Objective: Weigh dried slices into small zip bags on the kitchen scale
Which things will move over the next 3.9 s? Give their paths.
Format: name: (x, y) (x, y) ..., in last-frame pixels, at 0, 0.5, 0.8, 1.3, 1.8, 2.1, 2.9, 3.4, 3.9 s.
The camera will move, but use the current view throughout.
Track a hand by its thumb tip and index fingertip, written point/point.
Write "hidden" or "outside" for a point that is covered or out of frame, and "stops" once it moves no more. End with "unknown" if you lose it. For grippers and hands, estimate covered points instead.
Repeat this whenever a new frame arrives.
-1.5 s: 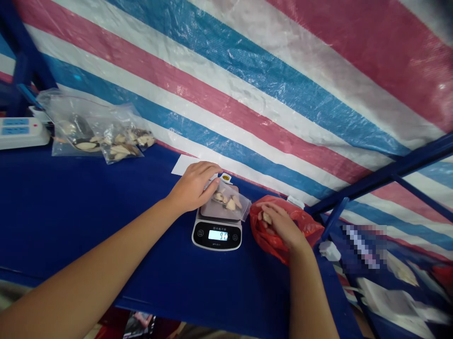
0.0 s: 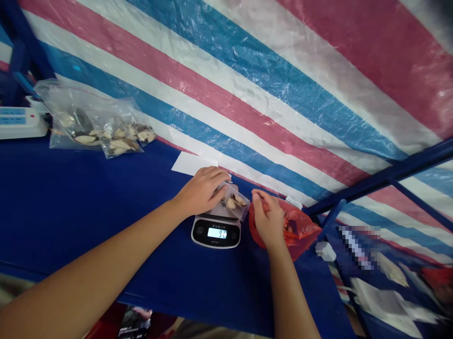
left hand: (225, 188)/(233, 182) (225, 185)/(232, 180) (225, 184)/(231, 179) (225, 184)/(231, 179) (224, 187)/(232, 181) (226, 199)/(230, 202) (226, 199)/(234, 202) (214, 173)/(217, 175) (217, 180)/(222, 179)
right hand: (256, 196)/(252, 192) (258, 197)/(256, 194) (255, 198)/(254, 194) (251, 201)/(252, 194) (248, 199)/(244, 195) (254, 212)/(250, 218) (240, 209)/(245, 214) (281, 205)/(280, 210) (255, 212)/(257, 209)

